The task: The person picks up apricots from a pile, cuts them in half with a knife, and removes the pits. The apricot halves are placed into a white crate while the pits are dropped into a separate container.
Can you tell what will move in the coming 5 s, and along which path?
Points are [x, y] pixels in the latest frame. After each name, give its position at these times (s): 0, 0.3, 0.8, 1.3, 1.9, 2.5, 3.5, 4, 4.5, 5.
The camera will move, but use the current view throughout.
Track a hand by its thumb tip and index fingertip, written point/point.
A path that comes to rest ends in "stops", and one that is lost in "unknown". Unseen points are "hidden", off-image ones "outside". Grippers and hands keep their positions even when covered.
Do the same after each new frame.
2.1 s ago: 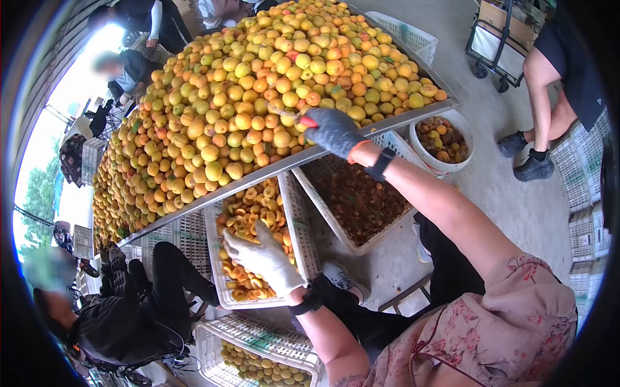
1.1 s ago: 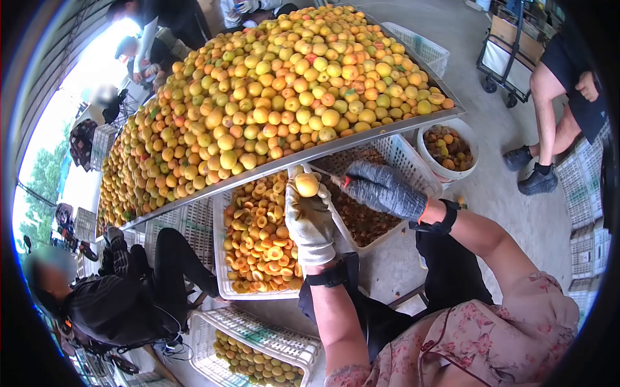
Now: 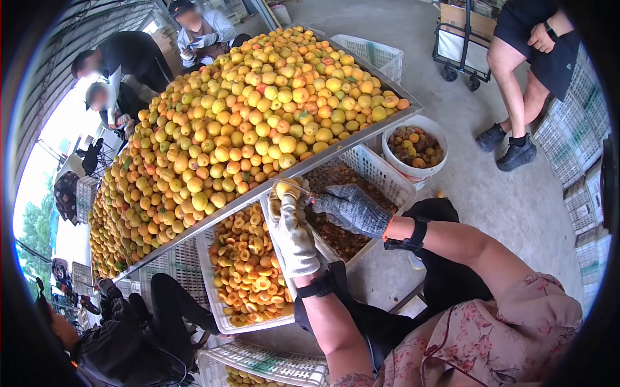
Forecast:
red-handled curved knife: [310, 197] [309, 197] [323, 193] [323, 206] [317, 179] [351, 131] [313, 162] [311, 156] [337, 142] [385, 148]
yellow-orange apricot: [288, 190] [293, 189] [309, 185] [297, 194] [316, 190] [346, 165] [325, 197] [330, 179] [334, 158] [381, 169]
pitted apricot half: hidden hidden hidden hidden hidden [328, 206] [310, 206] [311, 209] [296, 207] [304, 180]
left hand: [281, 195]/[284, 180] [282, 192]/[299, 184] [303, 185]/[313, 181] [276, 201]/[302, 185] [306, 198]/[312, 192] [305, 196]/[335, 192] [287, 201]/[306, 192] [291, 200]/[317, 198] [280, 203]/[300, 196] [281, 174]/[310, 169]
right hand: [317, 201]/[322, 215] [315, 204]/[318, 204] [328, 196]/[330, 197] [329, 213]/[337, 210] [315, 188]/[325, 189] [349, 140]/[343, 151] [375, 245]/[365, 241] [385, 246]/[380, 240] [391, 245]/[387, 240] [430, 235]/[411, 235]

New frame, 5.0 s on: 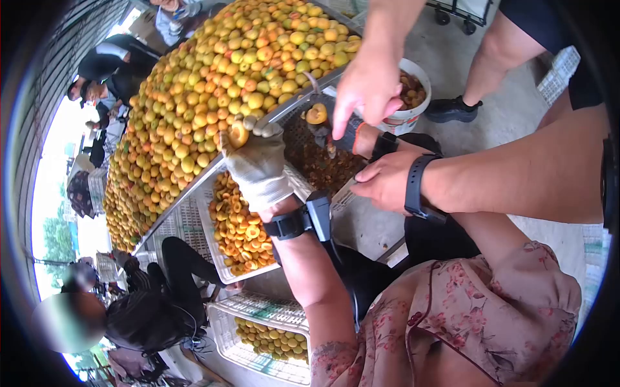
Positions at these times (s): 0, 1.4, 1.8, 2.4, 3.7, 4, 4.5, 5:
red-handled curved knife: [318, 94] [266, 120] [254, 140] [255, 134] [259, 137] [281, 105] [294, 95] [276, 105]
yellow-orange apricot: [316, 114] [281, 145] [270, 162] [259, 169] hidden hidden hidden [266, 164]
pitted apricot half: [237, 134] [240, 184] [225, 210] hidden hidden hidden hidden hidden
left hand: [218, 133]/[239, 124] [221, 184]/[242, 173] [207, 211]/[199, 220] [252, 168]/[254, 169] [259, 161]/[273, 152] [265, 159]/[275, 152] [271, 151]/[278, 146] [245, 164]/[263, 157]
right hand: [374, 179]/[357, 178] [280, 143]/[267, 140] [263, 157]/[255, 155] [258, 142]/[258, 148] [252, 155]/[252, 141] [270, 118]/[272, 126] [280, 108]/[281, 113] [265, 121]/[267, 122]

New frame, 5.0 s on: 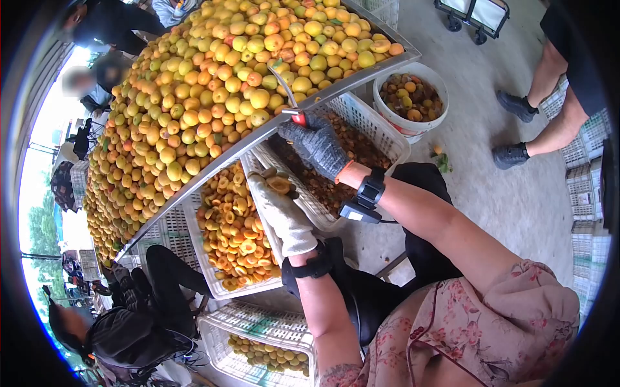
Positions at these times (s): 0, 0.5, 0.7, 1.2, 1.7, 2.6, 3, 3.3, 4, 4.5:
red-handled curved knife: [294, 109] [282, 95] [249, 82] [260, 100] [314, 161] hidden [479, 61] [529, 77] hidden [420, 82]
yellow apricot: hidden hidden [254, 100] [249, 126] [254, 193] [258, 194] [256, 191] [260, 197] [275, 207] [303, 137]
left hand: [252, 184]/[273, 174] [205, 233]/[195, 244] [214, 225]/[190, 242] [239, 193]/[233, 177] [277, 181]/[271, 163] [232, 179]/[244, 150] [243, 201]/[253, 184] [252, 201]/[263, 189] [252, 251]/[271, 190] [262, 160]/[308, 117]
right hand: [279, 129]/[280, 130] [275, 116]/[283, 114] [252, 99]/[261, 87] [266, 105]/[263, 120] [334, 164]/[321, 174] unknown

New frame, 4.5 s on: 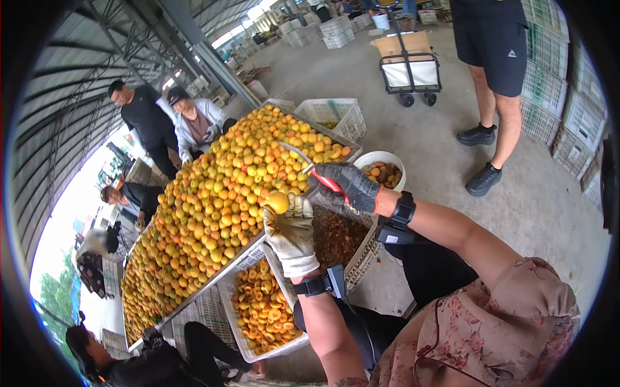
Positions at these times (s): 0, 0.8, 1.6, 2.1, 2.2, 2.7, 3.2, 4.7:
red-handled curved knife: [312, 170] [317, 160] [326, 165] [324, 151] [312, 188] [291, 234] [295, 242] [314, 200]
yellow apricot: [277, 202] [301, 203] [292, 225] [290, 222] [291, 225] [281, 241] [279, 240] [301, 196]
left hand: [264, 211]/[278, 195] [287, 206]/[305, 197] [281, 229]/[293, 226] [289, 214]/[299, 208] [283, 206]/[295, 200] [275, 249]/[279, 237] [275, 244]/[275, 234] [304, 227]/[282, 219]
right hand: [317, 170]/[310, 180] [325, 160]/[316, 165] [331, 160]/[323, 168] [336, 146]/[324, 154] [315, 174]/[312, 185] [297, 233]/[301, 240] [301, 243]/[305, 247] [318, 196]/[316, 209]

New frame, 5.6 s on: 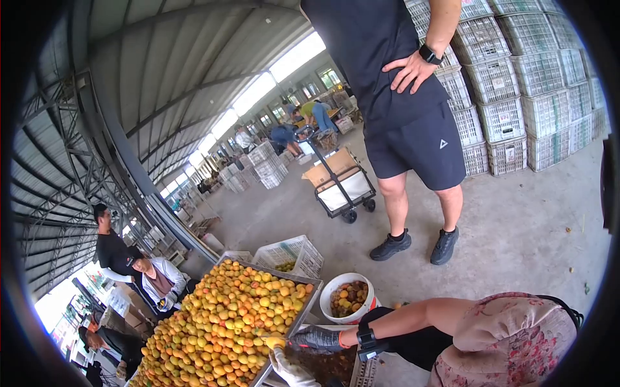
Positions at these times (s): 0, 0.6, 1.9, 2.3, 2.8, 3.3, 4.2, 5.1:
red-handled curved knife: [288, 342] [275, 375] [288, 370] [289, 373] [288, 368] [288, 369] [279, 360] [267, 382]
yellow apricot: [275, 342] [264, 375] [275, 371] [273, 374] [274, 369] [274, 368] [281, 373] hidden
left hand: [282, 354]/[273, 346] [265, 376]/[264, 373] [265, 372]/[272, 366] [263, 377]/[275, 368] [267, 373]/[268, 368] [266, 371]/[274, 365] [269, 378]/[274, 374] outside/[275, 379]
right hand: [296, 316]/[295, 321] [279, 374]/[287, 379] [290, 371]/[297, 374] [292, 374]/[298, 375] [291, 369]/[297, 375] [289, 369]/[293, 369] [284, 363]/[284, 365] [272, 383]/[273, 378]

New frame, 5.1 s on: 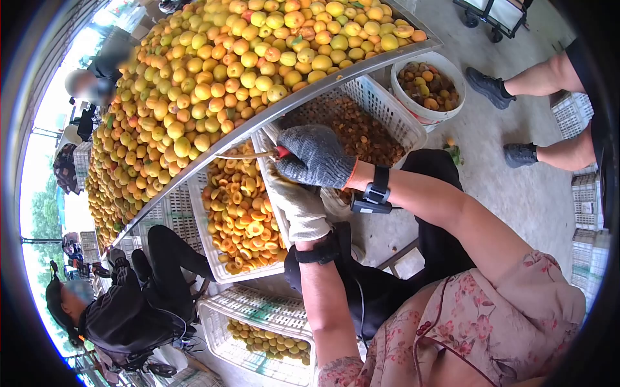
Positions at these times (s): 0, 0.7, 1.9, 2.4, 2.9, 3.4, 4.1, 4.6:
red-handled curved knife: [271, 153] [205, 136] [327, 62] [337, 66] [331, 68] [348, 64] [295, 128] [270, 68]
yellow apricot: hidden [219, 218] [303, 157] [311, 150] [316, 149] [320, 147] [291, 134] hidden
left hand: [265, 160]/[285, 147] [190, 227]/[211, 198] [273, 148]/[291, 136] [284, 140]/[306, 138] [301, 128]/[311, 127] [290, 133]/[314, 135] [278, 143]/[279, 123] [241, 189]/[217, 186]
right hand: [279, 160]/[285, 148] [207, 145]/[215, 160] [312, 71]/[314, 92] [320, 73]/[327, 94] [318, 71]/[324, 89] [328, 66]/[333, 83] [298, 145]/[297, 128] [270, 82]/[281, 77]

